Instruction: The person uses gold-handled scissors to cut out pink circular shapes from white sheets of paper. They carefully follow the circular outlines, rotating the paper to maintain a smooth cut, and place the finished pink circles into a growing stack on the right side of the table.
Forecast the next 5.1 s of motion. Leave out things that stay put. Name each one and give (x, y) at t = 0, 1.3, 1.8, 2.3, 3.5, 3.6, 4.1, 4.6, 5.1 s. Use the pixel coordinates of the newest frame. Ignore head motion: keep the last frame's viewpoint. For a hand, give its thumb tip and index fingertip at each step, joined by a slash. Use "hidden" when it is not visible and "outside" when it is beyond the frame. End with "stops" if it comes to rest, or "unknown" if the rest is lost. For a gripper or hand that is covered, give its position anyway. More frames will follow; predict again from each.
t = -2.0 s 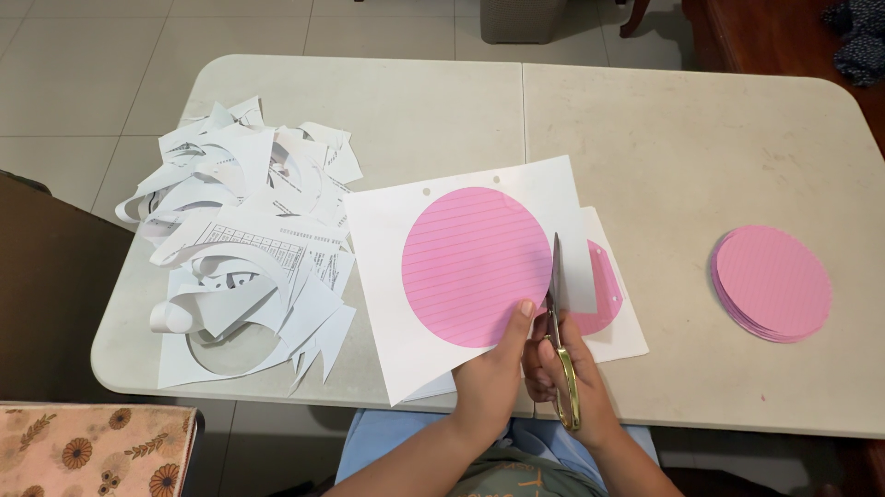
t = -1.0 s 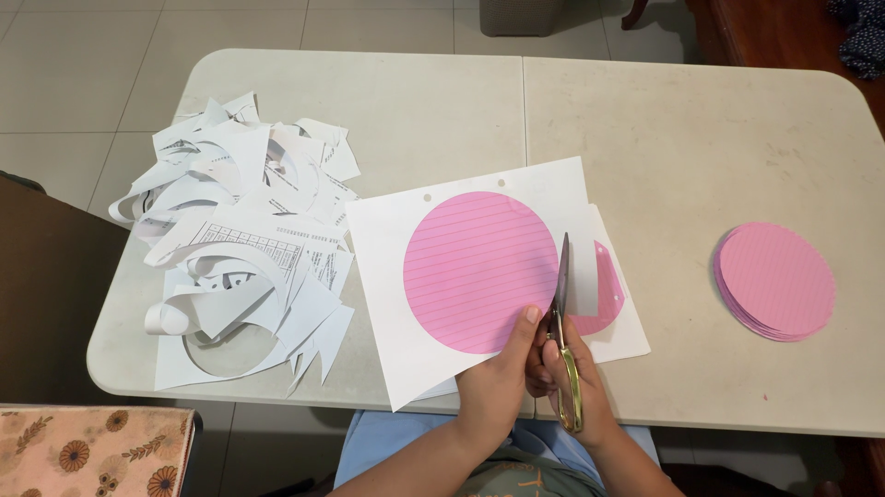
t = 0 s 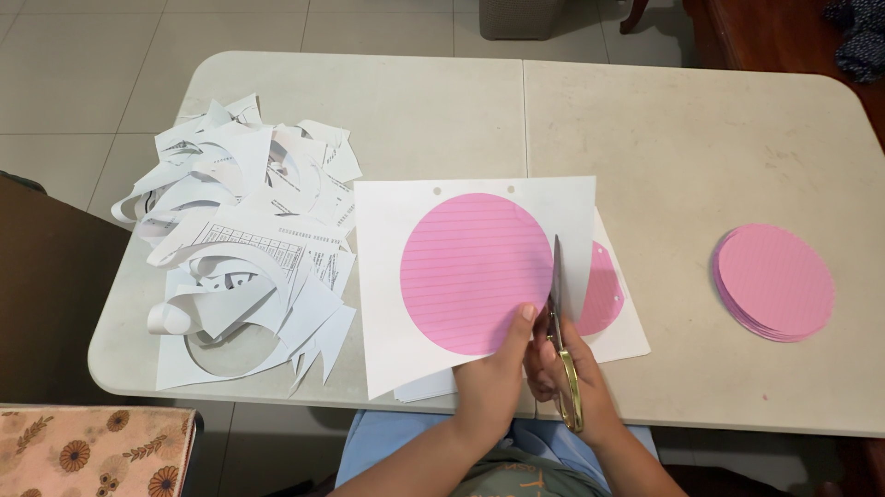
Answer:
white paper offcut: (575, 235) (573, 239) (582, 245) (581, 245) (581, 256) (581, 256) (579, 257) (577, 259) (578, 269)

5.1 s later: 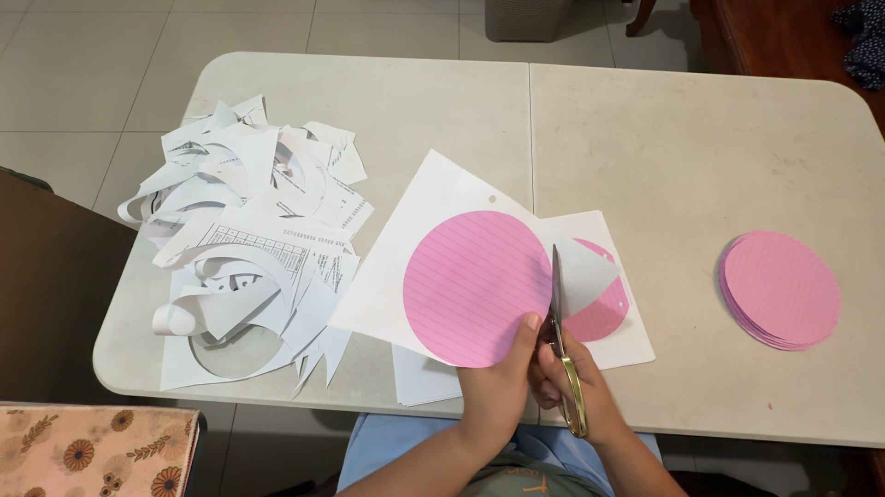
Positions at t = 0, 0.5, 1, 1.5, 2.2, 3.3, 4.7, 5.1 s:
white paper offcut: (582, 275) (576, 278) (582, 286) (575, 289) (481, 190) (486, 190) (502, 195) (512, 198)

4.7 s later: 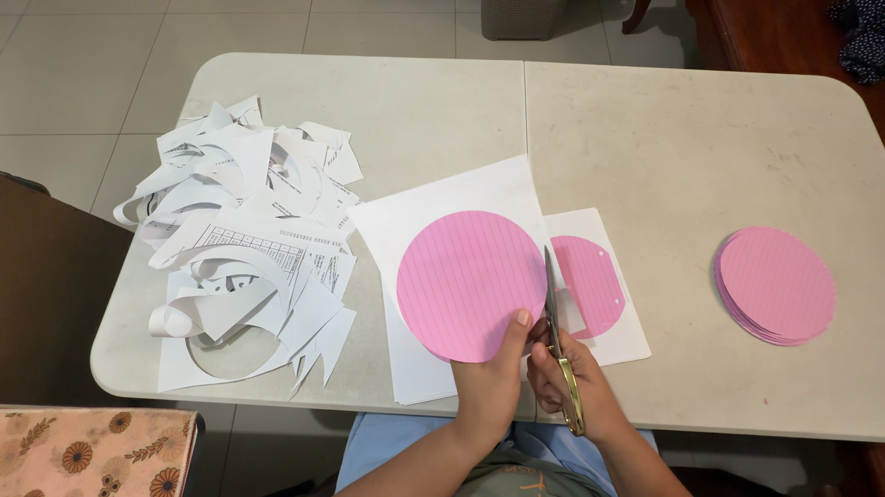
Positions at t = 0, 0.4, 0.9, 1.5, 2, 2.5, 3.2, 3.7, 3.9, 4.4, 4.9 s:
white paper offcut: (498, 191) (507, 194) (517, 196) (525, 197) (538, 207) (538, 211) (545, 223) (552, 230) (553, 231) (552, 226) (562, 237)

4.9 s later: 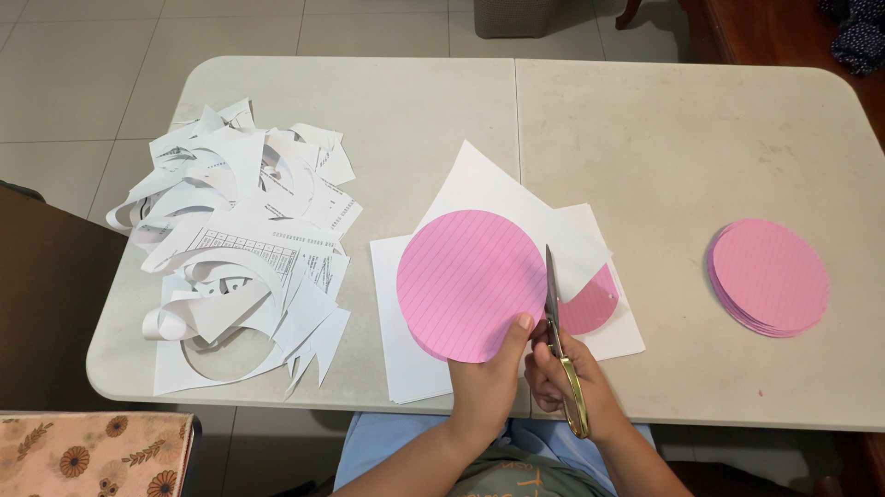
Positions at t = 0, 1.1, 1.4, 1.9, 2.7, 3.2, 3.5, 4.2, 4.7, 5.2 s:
white paper offcut: (553, 235) (551, 232) (549, 233) (555, 230) (562, 235) (564, 236) (563, 238) (571, 246) (568, 246) (582, 254)
right hand: (544, 343)/(526, 345) (543, 345)/(531, 349) (536, 347)/(530, 356) (542, 346)/(529, 347) (544, 345)/(530, 348) (542, 343)/(527, 347) (540, 346)/(535, 355) (547, 345)/(545, 362) (539, 347)/(537, 358) (547, 346)/(535, 353)

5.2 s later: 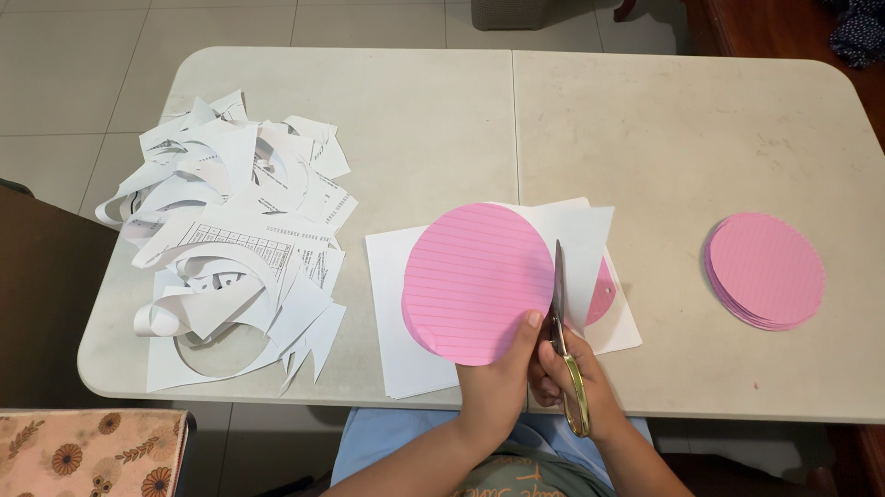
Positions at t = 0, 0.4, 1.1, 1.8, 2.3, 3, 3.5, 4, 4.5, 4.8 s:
white paper offcut: (582, 251) (578, 255) (587, 268) (585, 280) (587, 286) (581, 290) (579, 298) (590, 305) (581, 308) (579, 308)

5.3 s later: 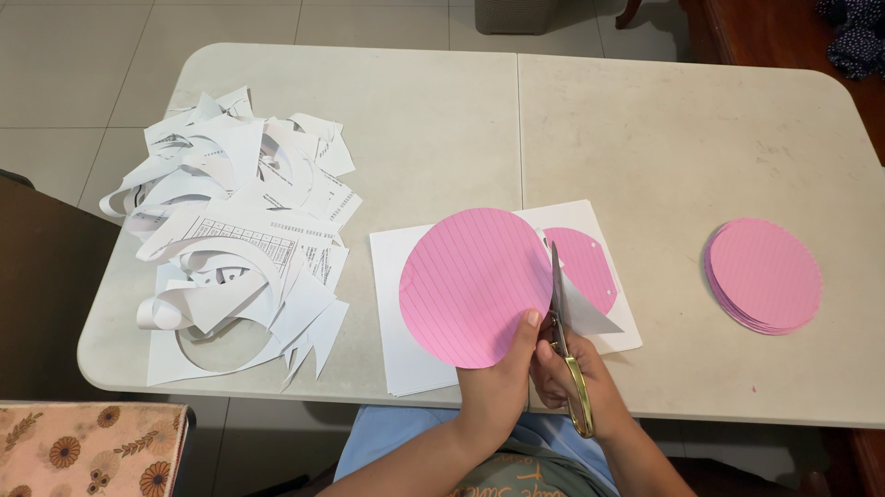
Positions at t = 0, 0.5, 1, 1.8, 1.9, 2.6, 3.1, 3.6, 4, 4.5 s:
gold-handled scissors: (561, 344) (552, 345) (555, 346) (558, 348) (559, 347) (558, 343) (558, 343) (551, 334) (573, 343) (582, 314)
pink lined paper circle: (476, 287) (464, 285) (469, 289) (474, 278) (477, 280) (476, 278) (477, 277) (465, 273) (519, 294) (502, 262)
white paper offcut: (584, 308) (570, 315) (575, 311) (576, 312) (578, 309) (577, 307) (576, 306) (565, 296) (435, 327) (435, 327)
left hand: (532, 317)/(529, 313) (520, 309)/(518, 301) (523, 316)/(522, 313) (521, 306)/(514, 294) (524, 308)/(514, 296) (523, 309)/(512, 298) (520, 309)/(512, 300) (508, 309)/(501, 293) (514, 327)/(517, 340) (500, 306)/(469, 273)
right hand: (545, 340)/(531, 349) (537, 348)/(529, 354) (537, 344)/(528, 352) (543, 347)/(532, 351) (543, 345)/(533, 351) (540, 345)/(526, 341) (540, 343)/(527, 340) (534, 331)/(519, 339) (560, 322)/(533, 357) (554, 306)/(548, 307)

